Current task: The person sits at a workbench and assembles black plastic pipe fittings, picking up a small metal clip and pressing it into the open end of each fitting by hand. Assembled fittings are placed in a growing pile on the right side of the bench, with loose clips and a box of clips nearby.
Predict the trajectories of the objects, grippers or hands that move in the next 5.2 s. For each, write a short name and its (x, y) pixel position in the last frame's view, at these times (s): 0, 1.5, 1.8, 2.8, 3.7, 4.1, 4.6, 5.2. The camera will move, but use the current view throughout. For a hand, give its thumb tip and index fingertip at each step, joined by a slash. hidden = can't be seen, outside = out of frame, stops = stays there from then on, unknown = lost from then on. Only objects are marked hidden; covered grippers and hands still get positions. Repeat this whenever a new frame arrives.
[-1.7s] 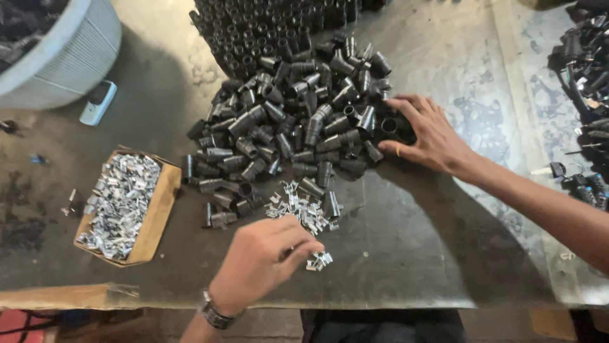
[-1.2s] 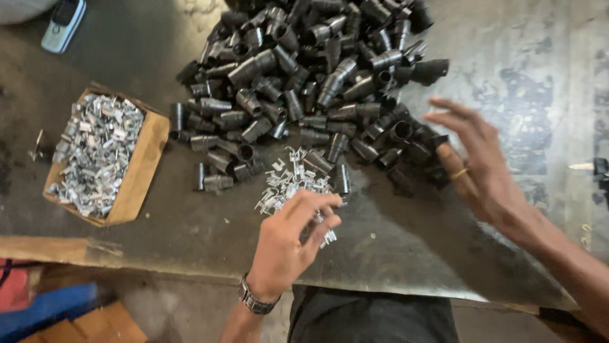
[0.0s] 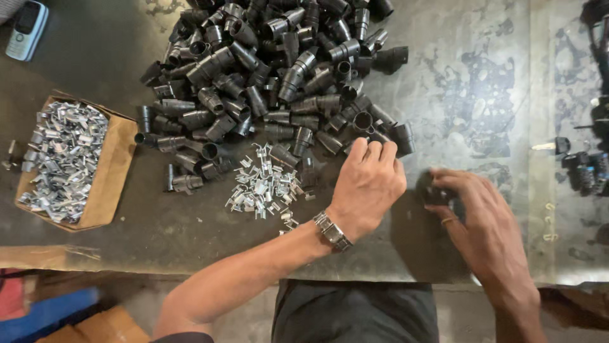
black plastic pipe fitting: (438, 193) (391, 254) (386, 247) (373, 240) (465, 169) stops
black plastic pipe fitting: hidden (368, 184) (368, 184) (368, 184) (368, 184) (369, 188) (393, 238) (373, 248)
small metal clip: hidden (375, 267) (376, 251) hidden hidden hidden hidden hidden
small metal clip: hidden hidden hidden hidden hidden (305, 237) (346, 252) (357, 258)
left hand: (391, 175)/(385, 170) (378, 276)/(367, 257) (381, 258)/(373, 244) (374, 258)/(361, 224) (322, 213)/(318, 199) (323, 239)/(315, 233) (348, 261)/(340, 241) (362, 267)/(352, 249)
right hand: (438, 212)/(441, 182) (391, 269)/(395, 241) (398, 259)/(393, 235) (383, 246)/(384, 226) (456, 183)/(487, 161) (362, 208)/(371, 178) (386, 248)/(385, 231) (375, 255)/(373, 232)

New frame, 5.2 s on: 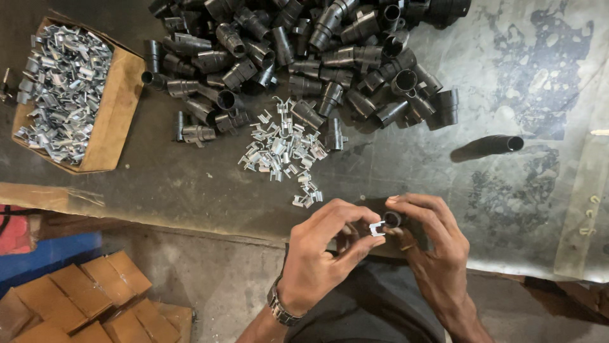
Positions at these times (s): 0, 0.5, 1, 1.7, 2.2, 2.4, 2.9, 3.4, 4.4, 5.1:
black plastic pipe fitting: (393, 220) (387, 221) (501, 178) stops
black plastic pipe fitting: (392, 111) (392, 111) (392, 111) (375, 174) (381, 200) (377, 201) (373, 218) (378, 218) (385, 216) (497, 192)
small metal clip: hidden hidden hidden (318, 199) (339, 207) (353, 215) (362, 222) (374, 220) (376, 223) hidden
left hand: (381, 239)/(373, 218) (387, 235)/(383, 209) (314, 202)/(305, 179) (326, 205)/(315, 194) (344, 220)/(340, 201) (358, 225)/(355, 202) (364, 231)/(357, 211) (378, 232)/(370, 208) (386, 229)/(375, 213) (334, 198)/(326, 172)
right hand: (392, 228)/(394, 203) (390, 227)/(394, 206) (474, 185)/(518, 172) (383, 191)/(380, 166) (381, 214)/(381, 191) (382, 218)/(373, 193) (374, 228)/(378, 202) (382, 223)/(388, 204) (390, 223)/(399, 207) (466, 202)/(513, 205)

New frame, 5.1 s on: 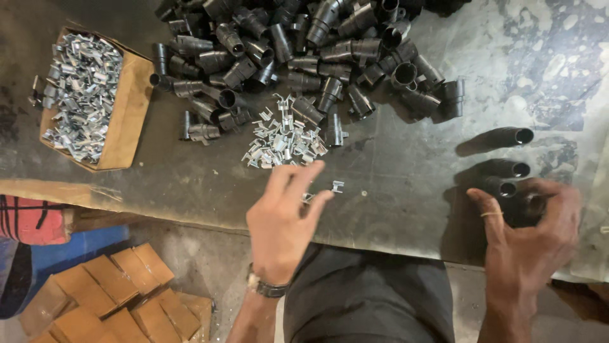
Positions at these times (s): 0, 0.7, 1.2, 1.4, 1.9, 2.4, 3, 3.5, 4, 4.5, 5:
black plastic pipe fitting: (360, 100) (364, 140) (385, 224) (372, 228) (376, 222) (469, 171) stops
black plastic pipe fitting: (334, 130) (334, 130) (334, 130) (334, 130) (334, 130) (334, 130) (353, 168) (362, 220) (361, 221) (433, 217) (472, 191)
small metal clip: (338, 187) (318, 206) (351, 222) (360, 229) hidden hidden hidden hidden hidden hidden hidden
small metal clip: hidden hidden hidden (313, 200) (313, 200) (313, 200) (307, 202) (340, 228) (350, 227) hidden hidden
left hand: (331, 194)/(321, 168) (326, 215)/(314, 199) (347, 234)/(337, 212) (355, 239)/(345, 219) (370, 243)/(361, 212) (312, 205)/(300, 181) (316, 209)/(309, 191) (340, 228)/(331, 220) (353, 235)/(345, 220) (331, 216)/(318, 191) (314, 212)/(304, 203)
right hand: (471, 197)/(522, 201) (354, 153)/(366, 123) (375, 234)/(381, 214) (369, 237)/(375, 214) (379, 226)/(380, 209) (416, 203)/(450, 180) (345, 187)/(348, 153) (357, 227)/(370, 210) (359, 229)/(373, 217) (402, 216)/(434, 208) (443, 206)/(506, 207)

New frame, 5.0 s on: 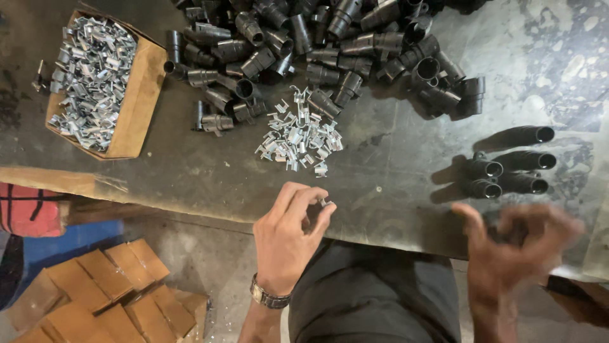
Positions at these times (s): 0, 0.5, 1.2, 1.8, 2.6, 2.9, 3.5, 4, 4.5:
black plastic pipe fitting: hidden hidden (383, 208) (397, 223) (410, 218) (449, 208) stops
black plastic pipe fitting: hidden hidden (365, 149) (365, 149) (365, 149) (365, 149) (391, 237) (375, 242) (373, 230)
small metal clip: (323, 202) (316, 199) (344, 215) (366, 232) hidden hidden hidden hidden hidden
small metal clip: hidden hidden hidden hidden hidden hidden hidden (338, 211) (361, 200)
left hand: (330, 207)/(320, 197) (319, 206)/(312, 195) (345, 224)/(335, 202) (370, 243)/(361, 220) (396, 244)/(383, 196) (361, 169)/(357, 142) (348, 219)/(338, 193) (336, 223)/(330, 210) (362, 233)/(352, 219)
right hand: (459, 204)/(524, 205) (392, 122)/(403, 75) (374, 224)/(382, 195) (390, 231)/(388, 206) (395, 227)/(412, 207) (428, 218)/(461, 197) (377, 240)/(386, 213) (369, 258)/(375, 230) (373, 244)/(379, 218)

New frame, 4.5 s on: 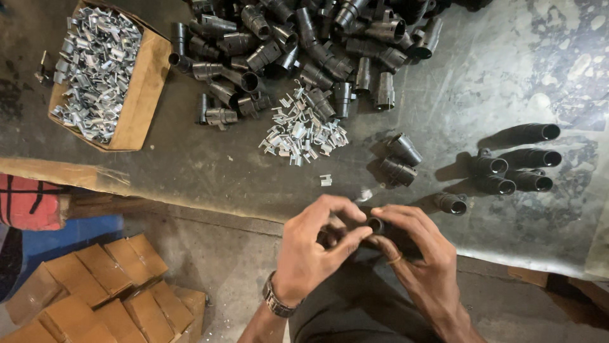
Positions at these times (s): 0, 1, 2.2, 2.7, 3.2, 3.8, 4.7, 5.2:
black plastic pipe fitting: (542, 132) (542, 132) (542, 132) (542, 132) (538, 107) (548, 98) stops
black plastic pipe fitting: (542, 158) (542, 158) (542, 158) (542, 158) (550, 127) (566, 114) stops
black plastic pipe fitting: (536, 183) (536, 183) (536, 183) (536, 183) (557, 148) (574, 136) stops
black plastic pipe fitting: (491, 166) (491, 166) (491, 166) (491, 166) (520, 133) (540, 125) stops
black plastic pipe fitting: (500, 186) (500, 186) (500, 186) (500, 186) (531, 155) (548, 147) stops
black plastic pipe fitting: (452, 204) (452, 204) (452, 204) (452, 204) (508, 164) (521, 156) stops
black plastic pipe fitting: (375, 226) (385, 241) (392, 240) (462, 193) (491, 143) (509, 136) stops
black plastic pipe fitting: (399, 171) (399, 171) (399, 171) (399, 171) (399, 171) (403, 177) (391, 221) (399, 218)
small metal clip: (364, 195) (347, 228) hidden hidden hidden hidden hidden hidden
small metal clip: (325, 180) (325, 180) (325, 180) (325, 180) (325, 180) (323, 200) (377, 221) (394, 220)
left hand: (365, 228)/(354, 215) (361, 231)/(345, 220) (396, 254)/(389, 227) (447, 215)/(448, 186) (334, 204)/(327, 191) (329, 200)/(319, 189) (380, 230)/(375, 206) (396, 230)/(395, 201)
right hand: (375, 240)/(381, 214) (379, 253)/(388, 226) (394, 252)/(409, 228) (432, 228)/(567, 198) (467, 158)/(605, 151) (391, 189)/(404, 161) (396, 229)/(398, 207) (398, 226)/(407, 201)

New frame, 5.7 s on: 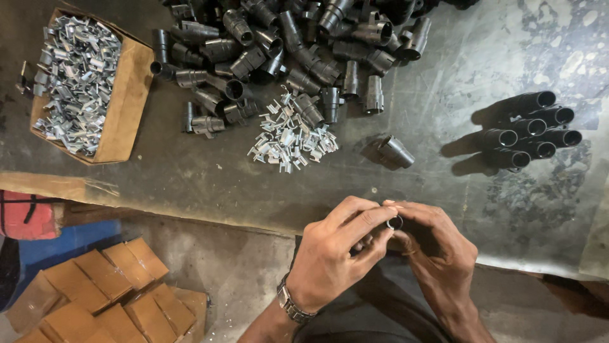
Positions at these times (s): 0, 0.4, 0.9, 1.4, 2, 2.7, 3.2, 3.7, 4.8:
black plastic pipe fitting: (394, 222) (452, 216) (496, 185) (496, 185) (496, 185) (496, 185) (496, 185) (496, 185) hidden
black plastic pipe fitting: (397, 152) (397, 152) (397, 152) (396, 202) (408, 213) (380, 218) (388, 213) (419, 197) (419, 197)
black plastic pipe fitting: (374, 95) (374, 95) (374, 95) (374, 95) (374, 95) (374, 95) (374, 95) (374, 95) (386, 112)
small metal clip: hidden hidden (331, 169) (327, 206) (349, 209) (368, 219) hidden hidden hidden
left hand: (388, 235)/(393, 208) (361, 210)/(354, 179) (326, 184)/(328, 167) (331, 211)/(323, 197) (354, 217)/(345, 203) (371, 230)/(365, 211) (381, 231)/(373, 196) (314, 178)/(303, 154) (331, 200)/(323, 194)
right hand: (394, 232)/(401, 207) (429, 216)/(448, 200) (396, 203)/(421, 170) (380, 211)/(399, 184) (393, 221)/(398, 197) (383, 227)/(384, 198) (385, 224)/(392, 196) (395, 211)/(440, 184) (375, 131)/(378, 101)

